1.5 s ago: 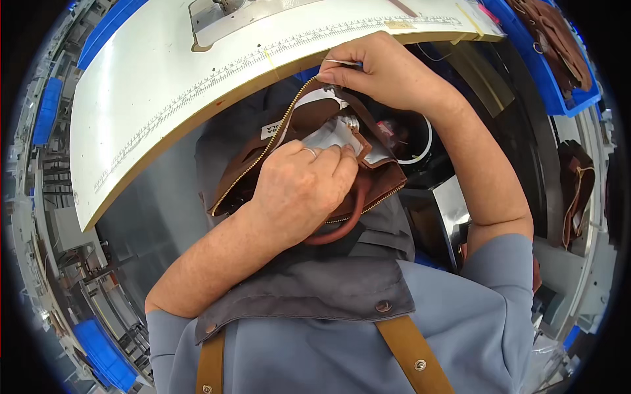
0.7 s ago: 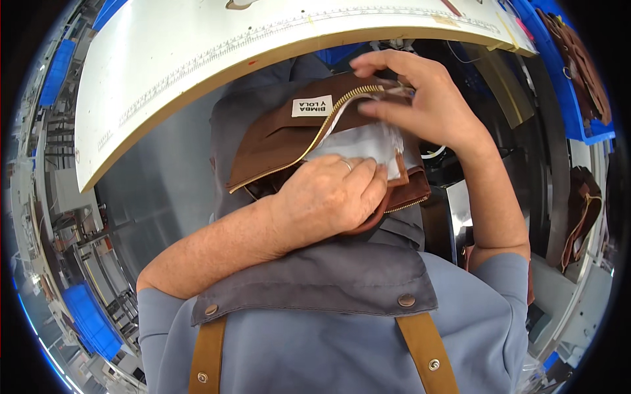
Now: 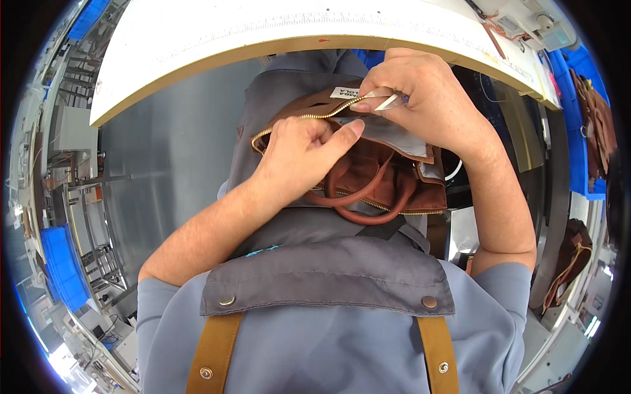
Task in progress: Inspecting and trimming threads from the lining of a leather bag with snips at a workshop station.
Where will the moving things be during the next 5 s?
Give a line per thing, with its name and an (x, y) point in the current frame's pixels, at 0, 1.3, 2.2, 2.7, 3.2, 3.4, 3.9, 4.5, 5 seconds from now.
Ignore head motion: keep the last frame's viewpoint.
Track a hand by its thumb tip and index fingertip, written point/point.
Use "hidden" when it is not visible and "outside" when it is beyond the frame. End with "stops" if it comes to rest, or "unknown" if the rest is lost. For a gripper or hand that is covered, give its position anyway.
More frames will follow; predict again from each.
brown zippered bag with lining: (350, 158) (377, 200) (404, 143) (411, 159) (417, 161) (417, 162) (414, 165) (384, 155) (362, 166)
metal thread snips: (390, 100) (427, 128) (410, 84) (474, 86) (479, 81) (496, 88) (490, 95) (498, 59) (482, 148)
left hand: (357, 130)/(321, 159) (393, 150)/(354, 135) (409, 169)/(386, 169) (427, 111)/(372, 104) (439, 81)/(407, 91) (445, 103)/(408, 111) (437, 109)/(396, 123) (390, 70)/(349, 95) (406, 142)/(377, 136)
right hand: (372, 104)/(372, 98) (407, 142)/(412, 135) (401, 86)/(396, 79) (448, 84)/(458, 78) (459, 73)/(464, 63) (457, 83)/(461, 79) (449, 85)/(453, 79) (420, 28)/(413, 36) (441, 117)/(426, 110)

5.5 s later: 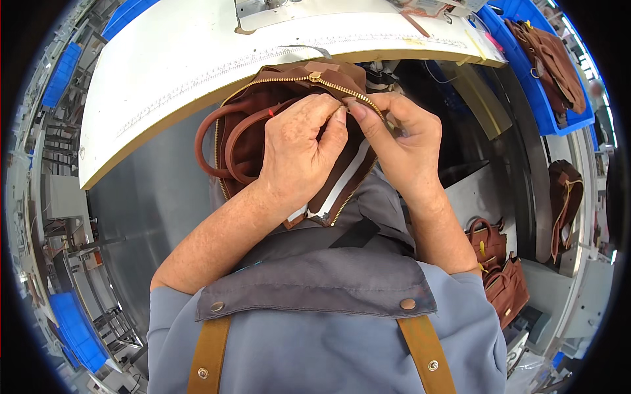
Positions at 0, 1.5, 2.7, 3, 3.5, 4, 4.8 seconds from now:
brown zippered bag with lining: (306, 146) (306, 140) (299, 139) stops
metal thread snips: (392, 122) (392, 112) (391, 101) (390, 98) (388, 107) (370, 108) (375, 96)
left hand: (340, 114)/(338, 113) (329, 109)/(329, 104) (324, 105)/(319, 95) (320, 105)/(318, 99) (327, 107)/(321, 100) (314, 105)/(314, 100) (314, 101)/(309, 94)
right hand: (353, 112)/(355, 105) (352, 104)/(355, 91) (344, 100)/(343, 96) (343, 101)/(342, 98) (341, 104)/(348, 94) (342, 102)/(342, 88) (332, 99)/(334, 94)

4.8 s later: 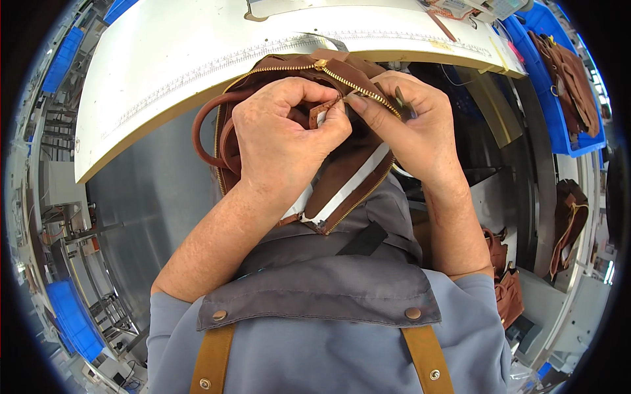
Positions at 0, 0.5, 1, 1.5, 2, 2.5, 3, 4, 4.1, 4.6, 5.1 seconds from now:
brown zippered bag with lining: (311, 144) (310, 143) (310, 144) (304, 143) (308, 137) (314, 143) (320, 150) (329, 175) (324, 181) (319, 189) (326, 182)
metal thread snips: (403, 106) (405, 106) (398, 106) (399, 95) (390, 90) (416, 93) (418, 100) (376, 124) (383, 128) (375, 131) (364, 115)
left hand: (334, 106)/(329, 97) (335, 107)/(328, 102) (329, 107)/(328, 106) (321, 113)/(313, 110) (336, 90)/(327, 93) (339, 109)/(333, 106) (321, 142)/(316, 143) (331, 245)/(331, 213) (301, 189)/(293, 158) (302, 128)/(304, 137) (347, 191)/(312, 187)
right hand: (355, 105)/(357, 99) (352, 103)/(355, 101) (356, 102)/(359, 90) (345, 97)/(352, 73) (351, 90)/(350, 66) (370, 88)/(370, 71) (388, 92)/(391, 81) (356, 138)/(327, 127) (361, 143)/(331, 133) (350, 166)/(339, 153) (338, 159)/(336, 143)

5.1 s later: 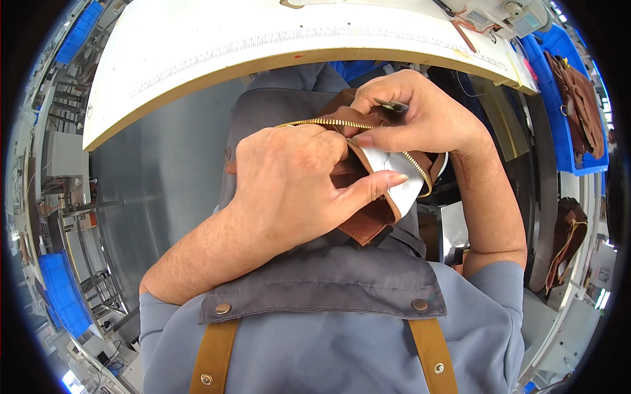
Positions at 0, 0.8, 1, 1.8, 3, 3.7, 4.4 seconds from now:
brown zippered bag with lining: (350, 165) (407, 192) (388, 194) (356, 180) (315, 141) (315, 144) (315, 149)
metal thread snips: (392, 106) (461, 150) (437, 154) (400, 134) (345, 93) (347, 115) (361, 112)
left hand: (370, 177)/(336, 169) (407, 174)/(380, 166) (383, 177)/(356, 174) (345, 154)/(313, 159) (305, 109)/(303, 90) (297, 119)/(294, 116) (301, 125)/(294, 127)
right hand: (365, 145)/(363, 130) (437, 156)/(447, 150) (419, 151)/(430, 143) (362, 159)/(378, 138) (343, 108)/(338, 86) (349, 117)/(352, 112) (328, 130)/(346, 123)

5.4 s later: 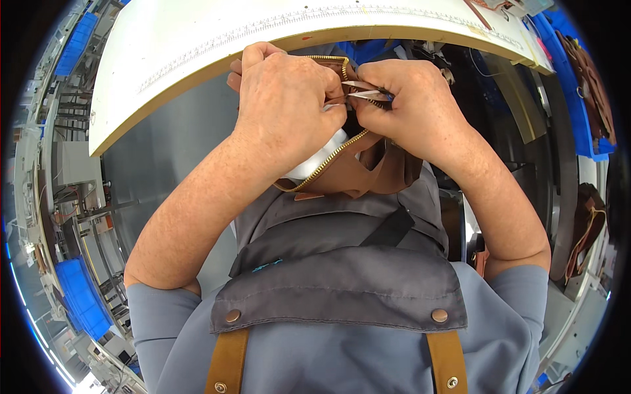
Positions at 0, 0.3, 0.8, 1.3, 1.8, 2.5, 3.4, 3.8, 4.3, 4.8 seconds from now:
brown zippered bag with lining: (340, 133) (340, 134) (339, 134) (333, 142) (324, 155) (327, 150) stops
metal thread snips: (371, 93) (374, 96) (381, 96) (384, 128) (378, 156) (385, 122) (394, 104) (396, 100) (388, 102) (387, 105)
left hand: (328, 104)/(320, 106) (325, 107)/(315, 106) (333, 113)/(315, 111) (331, 125)/(322, 125) (320, 151)/(319, 149) (333, 139)/(310, 131) (328, 112)/(329, 114) (331, 113)/(328, 116) (326, 107)/(319, 113) (326, 111)/(321, 116)
right hand: (364, 107)/(370, 99) (366, 110)/(369, 99) (342, 114)/(358, 111) (363, 137)/(378, 128) (361, 170)/(369, 154) (336, 146)/(359, 124) (355, 100)/(359, 97) (353, 103)/(349, 115) (348, 105)/(344, 115) (346, 111)/(354, 129)

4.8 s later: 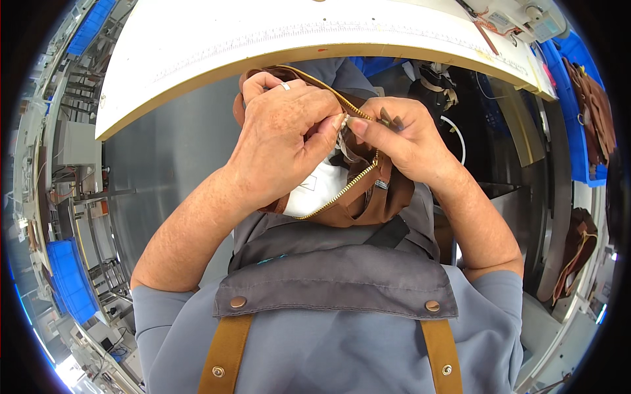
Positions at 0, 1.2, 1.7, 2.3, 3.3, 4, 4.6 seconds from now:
brown zippered bag with lining: (331, 158) (338, 130) (335, 152) (393, 165) (357, 172) (399, 168) (386, 169)
metal thread snips: (391, 122) (422, 103) (410, 87) (439, 122) (400, 126) (461, 70) (474, 118)
left hand: (334, 122)/(328, 127) (281, 95)/(269, 117) (372, 185)/(361, 193) (425, 238)/(416, 245) (415, 245)/(407, 241) (419, 172)/(350, 159) (397, 78)/(394, 85)
right hand: (352, 125)/(358, 142) (391, 106)/(392, 121) (391, 113)/(377, 83) (427, 143)/(429, 107) (393, 140)/(389, 111) (435, 75)/(429, 63) (432, 101)/(428, 72)

